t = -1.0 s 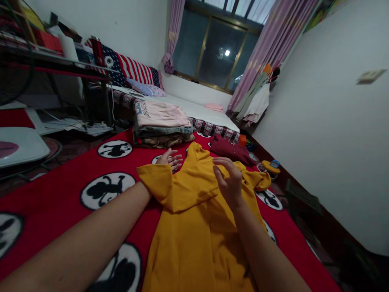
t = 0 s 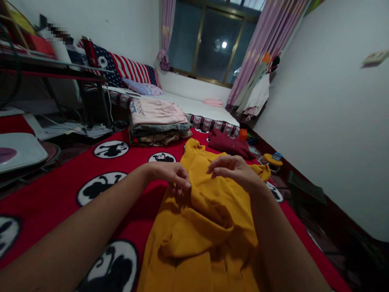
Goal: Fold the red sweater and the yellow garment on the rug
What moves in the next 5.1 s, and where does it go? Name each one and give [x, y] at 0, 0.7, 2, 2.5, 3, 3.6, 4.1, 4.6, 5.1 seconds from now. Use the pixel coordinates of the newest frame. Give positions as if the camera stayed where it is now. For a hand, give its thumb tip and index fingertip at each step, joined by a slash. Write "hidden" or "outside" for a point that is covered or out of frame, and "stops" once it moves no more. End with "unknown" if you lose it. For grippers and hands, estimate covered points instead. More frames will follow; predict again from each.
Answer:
yellow long-sleeved garment: [205, 215] [207, 206] [207, 223] [208, 221] [205, 218] [207, 218] [204, 215] stops
left hand: [194, 189]/[186, 192] [202, 182]/[199, 182] [179, 203]/[197, 209] [200, 201]/[193, 205] [177, 207]/[188, 204] unknown
right hand: [214, 172]/[210, 172] [180, 241]/[184, 237] [206, 175]/[204, 170] [218, 153]/[217, 155] [201, 180]/[200, 177] [213, 158]/[213, 160] [205, 170]/[209, 158] [215, 181]/[208, 182] [207, 178]/[204, 176]

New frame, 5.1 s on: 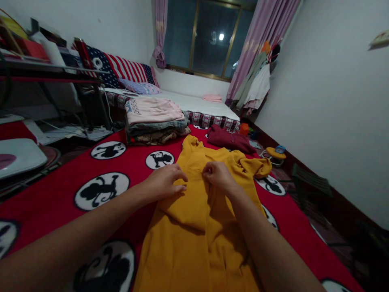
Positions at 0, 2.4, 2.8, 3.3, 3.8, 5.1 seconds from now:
left hand: [185, 187]/[186, 182] [198, 193]/[203, 183] [198, 193]/[203, 183] [197, 184]/[201, 185] [183, 174]/[186, 161] [178, 129]/[178, 132]
right hand: [206, 174]/[203, 172] [257, 153]/[255, 156] [260, 156]/[258, 159] [206, 155]/[207, 150] [248, 214]/[249, 198] [236, 216]/[233, 200]

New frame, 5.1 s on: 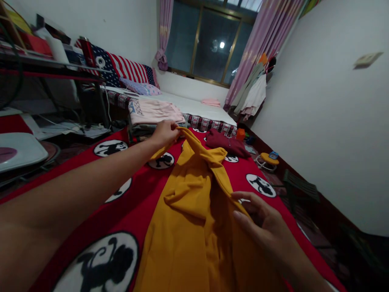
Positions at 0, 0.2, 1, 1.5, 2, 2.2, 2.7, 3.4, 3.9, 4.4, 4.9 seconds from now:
yellow long-sleeved garment: [199, 209] [192, 208] [194, 200] [194, 201] [191, 213] [192, 216] [190, 208] stops
left hand: [180, 132]/[180, 134] [174, 127]/[173, 126] [202, 174]/[205, 166] [201, 173]/[199, 161] [200, 170]/[199, 163] [199, 169]/[198, 162] [170, 154]/[167, 141] [146, 139]/[148, 138] [199, 167]/[199, 165] [186, 167]/[187, 157] [182, 162]/[185, 158]
right hand: [231, 212]/[229, 198] [195, 238]/[194, 206] [218, 152]/[220, 147] [211, 153]/[212, 149] [201, 166]/[201, 159] [201, 168]/[202, 159] [200, 169]/[201, 161] [201, 169]/[200, 161] [217, 161]/[211, 162] [202, 165]/[204, 158] [208, 162]/[205, 158]

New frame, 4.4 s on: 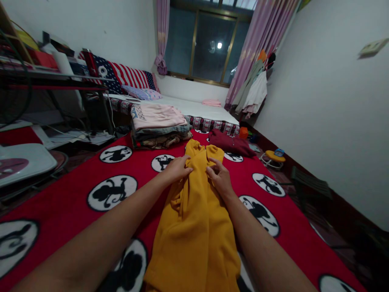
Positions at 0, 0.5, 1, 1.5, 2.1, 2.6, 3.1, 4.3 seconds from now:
left hand: [191, 169]/[191, 159] [186, 164]/[189, 160] [183, 161]/[184, 159] [194, 165]/[197, 165] [185, 166]/[187, 165] [184, 162]/[188, 160] [198, 158]/[199, 168] [208, 183]/[209, 169]
right hand: [207, 167]/[208, 159] [212, 163]/[209, 159] [218, 167]/[214, 163] [217, 166]/[214, 158] [184, 267]/[184, 238] [176, 287]/[180, 280] [209, 168]/[212, 159] [218, 170]/[214, 168]

